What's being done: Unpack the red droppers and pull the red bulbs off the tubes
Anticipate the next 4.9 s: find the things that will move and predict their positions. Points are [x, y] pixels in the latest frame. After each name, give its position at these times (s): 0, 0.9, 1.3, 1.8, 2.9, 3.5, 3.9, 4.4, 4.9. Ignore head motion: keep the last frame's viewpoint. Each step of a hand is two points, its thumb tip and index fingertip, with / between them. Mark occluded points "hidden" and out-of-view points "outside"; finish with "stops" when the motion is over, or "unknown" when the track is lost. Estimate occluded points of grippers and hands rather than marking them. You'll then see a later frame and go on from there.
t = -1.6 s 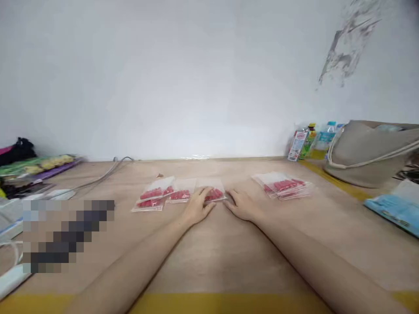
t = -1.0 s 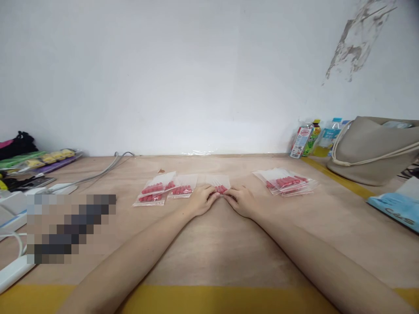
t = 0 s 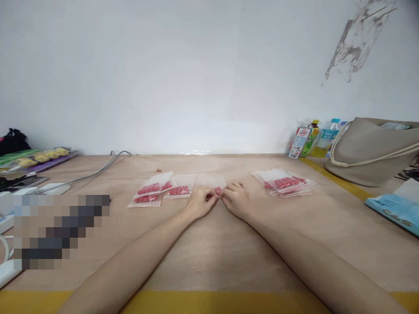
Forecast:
clear zip bag of red droppers: [211, 186] [211, 185] [216, 195] [219, 195] [219, 195] [220, 193] [220, 193] [217, 190] [217, 191]
bunch of red-bulb droppers: hidden hidden hidden hidden [226, 192] [232, 187] [236, 192] [254, 181] [244, 188]
left hand: [216, 196]/[217, 199] [214, 192]/[215, 197] [208, 184]/[210, 183] [218, 199]/[216, 190] [216, 198]/[215, 191] [215, 197]/[214, 192] [215, 197]/[214, 192] [212, 195]/[210, 192] [212, 196]/[210, 192]
right hand: [223, 195]/[221, 197] [219, 197]/[219, 201] [227, 197]/[229, 202] [229, 196]/[227, 194] [227, 204]/[228, 196] [234, 192]/[235, 189] [238, 187]/[242, 187] [252, 182]/[247, 178] [242, 196]/[241, 192]

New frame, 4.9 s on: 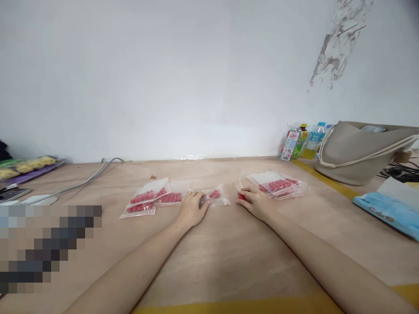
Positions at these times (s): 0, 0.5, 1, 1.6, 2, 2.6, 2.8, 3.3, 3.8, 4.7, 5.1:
clear zip bag of red droppers: [213, 196] [214, 196] [216, 197] [214, 197] [214, 199] [212, 195] [212, 196] [211, 198] [208, 197] [188, 192] [188, 192]
clear zip bag of red droppers: [173, 193] [173, 193] [173, 193] [173, 193] [173, 193] [173, 193] [173, 193] [173, 193] [173, 193] [174, 193] [171, 177]
bunch of red-bulb droppers: [213, 194] [214, 195] [216, 196] [214, 196] [218, 198] [246, 175] [246, 183] [238, 192] hidden hidden hidden
left hand: [209, 201]/[207, 198] [210, 202]/[208, 196] [212, 202]/[212, 196] [211, 205]/[210, 195] [210, 205]/[210, 196] [212, 205]/[205, 201] [210, 199]/[207, 199] [217, 209]/[216, 196] [214, 206]/[215, 196] [180, 201]/[182, 190] [169, 175]/[173, 178]
right hand: [238, 200]/[237, 196] [246, 193]/[245, 195] [255, 191]/[250, 190] [223, 195]/[224, 197] [219, 198]/[221, 195] [249, 178]/[251, 174] [248, 186]/[245, 183] [237, 200]/[234, 195] [226, 213]/[220, 205] [231, 208]/[229, 199] [231, 208]/[230, 199]

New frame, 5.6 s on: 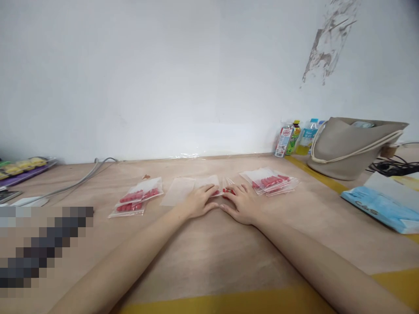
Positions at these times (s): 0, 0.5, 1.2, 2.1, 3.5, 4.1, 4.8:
clear zip bag of red droppers: [178, 192] [171, 190] [167, 193] stops
clear zip bag of red droppers: [208, 187] [208, 189] [204, 190] [204, 192] [206, 212] stops
left hand: [217, 202]/[219, 189] [188, 191]/[187, 185] [205, 201]/[206, 204] [204, 197]/[205, 201] [201, 218]/[201, 208] stops
right hand: [223, 206]/[222, 197] [219, 199]/[215, 197] [215, 199]/[214, 202] [209, 204]/[209, 207] [216, 216]/[211, 212] [214, 211]/[217, 204] [219, 217]/[218, 205]

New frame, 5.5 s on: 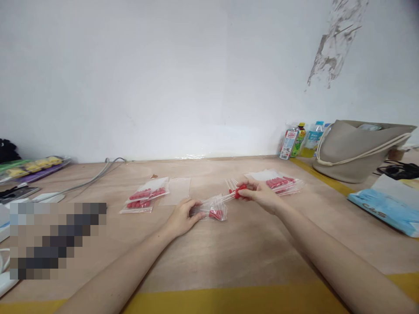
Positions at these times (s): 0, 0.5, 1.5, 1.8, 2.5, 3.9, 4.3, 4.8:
clear zip bag of red droppers: [211, 209] [209, 207] [210, 209] [211, 209] [211, 208] [202, 209] [202, 209] [205, 216]
bunch of red-bulb droppers: [233, 194] [244, 187] [241, 189] [241, 189] [241, 189] hidden hidden hidden
bunch of red-bulb droppers: [213, 214] [212, 212] [213, 213] [214, 212] [221, 203] [225, 188] [225, 191] [225, 192]
left hand: [205, 213]/[202, 206] [204, 212]/[201, 206] [206, 213]/[205, 206] [205, 212]/[206, 206] [204, 216]/[206, 202] [192, 202]/[190, 201] [192, 206]/[189, 207] [196, 213]/[195, 207]
right hand: [238, 192]/[238, 187] [245, 189]/[239, 182] [221, 212]/[219, 211] [218, 221]/[217, 216] [224, 212]/[221, 200] [224, 199]/[220, 199] [232, 199]/[227, 198] [241, 192]/[237, 189]

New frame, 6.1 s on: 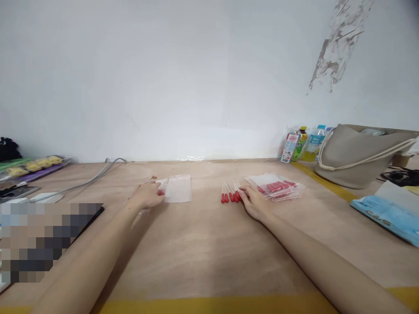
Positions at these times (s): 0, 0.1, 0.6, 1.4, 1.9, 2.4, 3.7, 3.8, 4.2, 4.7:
clear zip bag of red droppers: [151, 188] [152, 188] [155, 171] [208, 193] [208, 194] [205, 196] [216, 233] [214, 231] [209, 221] [208, 220]
left hand: [163, 194]/[162, 189] [158, 200]/[155, 194] [148, 171]/[149, 167] [205, 206]/[207, 202] [205, 205]/[205, 209] [208, 209]/[207, 213] [209, 246]/[215, 218] [209, 241]/[213, 222] [207, 231]/[212, 215] [207, 232]/[210, 214]
right hand: [242, 192]/[238, 190] [242, 191]/[238, 190] [242, 191]/[240, 189] [232, 202]/[231, 197] [221, 204]/[217, 205] [218, 205]/[217, 208] [224, 216]/[222, 218] [224, 219]/[221, 221] [221, 230]/[217, 221] [217, 218]/[216, 212]

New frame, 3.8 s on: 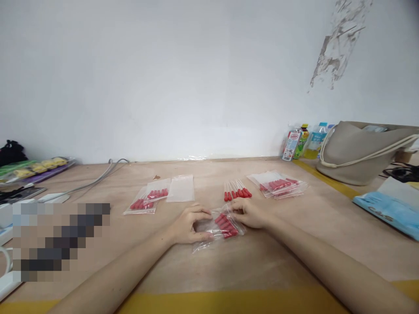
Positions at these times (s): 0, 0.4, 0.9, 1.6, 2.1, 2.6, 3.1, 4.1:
clear zip bag of red droppers: [219, 228] [214, 218] [214, 218] [214, 217] [216, 215] [215, 215] [213, 214] [211, 213]
bunch of red-bulb droppers: hidden hidden hidden [221, 210] [223, 208] [227, 210] [249, 175] [230, 191]
left hand: [213, 238]/[216, 220] [211, 228]/[216, 213] [211, 230]/[214, 212] [210, 227]/[213, 208] [210, 226]/[213, 207] [210, 227]/[213, 208] [207, 227]/[211, 208] [206, 226]/[208, 208]
right hand: [228, 216]/[225, 218] [225, 227]/[220, 219] [221, 216]/[219, 210] [219, 219]/[220, 213] [222, 214]/[224, 212] [228, 212]/[230, 209] [252, 178]/[252, 173] [231, 204]/[228, 204]

